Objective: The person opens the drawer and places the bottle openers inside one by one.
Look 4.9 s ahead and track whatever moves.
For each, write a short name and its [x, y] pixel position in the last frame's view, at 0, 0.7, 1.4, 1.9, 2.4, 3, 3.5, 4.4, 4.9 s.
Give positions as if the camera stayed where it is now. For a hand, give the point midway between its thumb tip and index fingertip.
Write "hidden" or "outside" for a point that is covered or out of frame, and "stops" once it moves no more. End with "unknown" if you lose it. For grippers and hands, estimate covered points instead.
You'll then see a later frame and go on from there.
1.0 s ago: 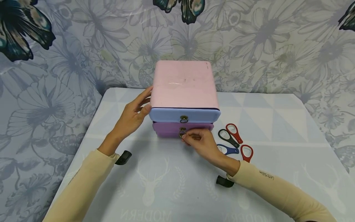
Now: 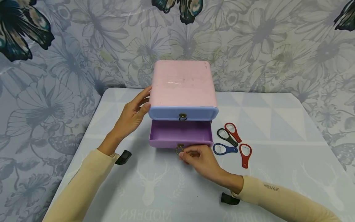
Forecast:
red bottle opener: [245, 154] [245, 154] [245, 154] [245, 154] [245, 154] [246, 153] [249, 154] [244, 143] [225, 133]
right hand: [179, 158] [180, 162] [201, 166] [218, 153] [235, 150] [245, 151] [246, 151] [239, 141] [221, 135]

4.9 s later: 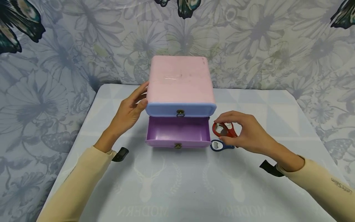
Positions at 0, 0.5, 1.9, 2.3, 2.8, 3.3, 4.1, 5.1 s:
red bottle opener: [224, 131] [199, 134] [160, 132] [168, 137] stops
right hand: [219, 132] [193, 134] [155, 133] [158, 133] [182, 130] [207, 129] [223, 137] [223, 146]

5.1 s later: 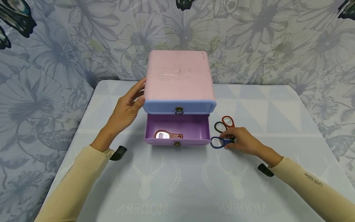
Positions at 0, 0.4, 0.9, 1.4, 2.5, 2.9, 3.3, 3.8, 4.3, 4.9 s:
blue bottle opener: [221, 142] [222, 143] [224, 136] [217, 130] [189, 127] [190, 128] [182, 128] stops
right hand: [223, 144] [223, 144] [228, 139] [222, 132] [193, 129] [192, 129] [196, 127] [192, 154] [179, 163] [178, 153]

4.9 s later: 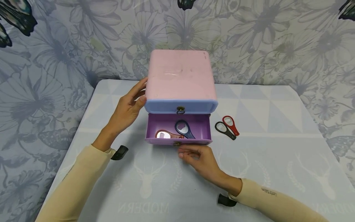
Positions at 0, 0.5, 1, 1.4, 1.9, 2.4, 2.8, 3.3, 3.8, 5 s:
purple middle drawer: [179, 129] [179, 129] [179, 125] [179, 122] [179, 118] stops
right hand: [179, 153] [177, 151] [178, 142] [178, 133] [178, 128] [178, 126] [180, 132] [182, 133] [180, 134] [180, 148]

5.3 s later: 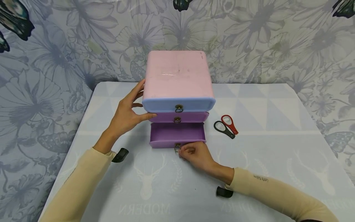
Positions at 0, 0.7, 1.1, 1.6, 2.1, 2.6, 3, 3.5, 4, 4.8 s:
purple bottom drawer: [177, 136] [177, 141] [177, 144] stops
left hand: [149, 98] [149, 98] [150, 98] [149, 98] [149, 98] [149, 98] [148, 94] [145, 90] unknown
right hand: [178, 155] [178, 168] [178, 175] [179, 179] [187, 180] [204, 162] [221, 136] [233, 124] [233, 126] [233, 127]

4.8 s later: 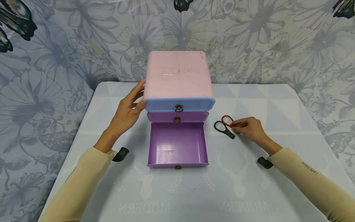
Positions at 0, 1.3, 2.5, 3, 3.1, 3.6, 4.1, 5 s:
red bottle opener: [231, 123] [228, 121] [193, 140] [178, 140] [176, 141] [169, 144] stops
right hand: [233, 127] [231, 126] [198, 145] [182, 145] [179, 146] [172, 147] [168, 146] [176, 143]

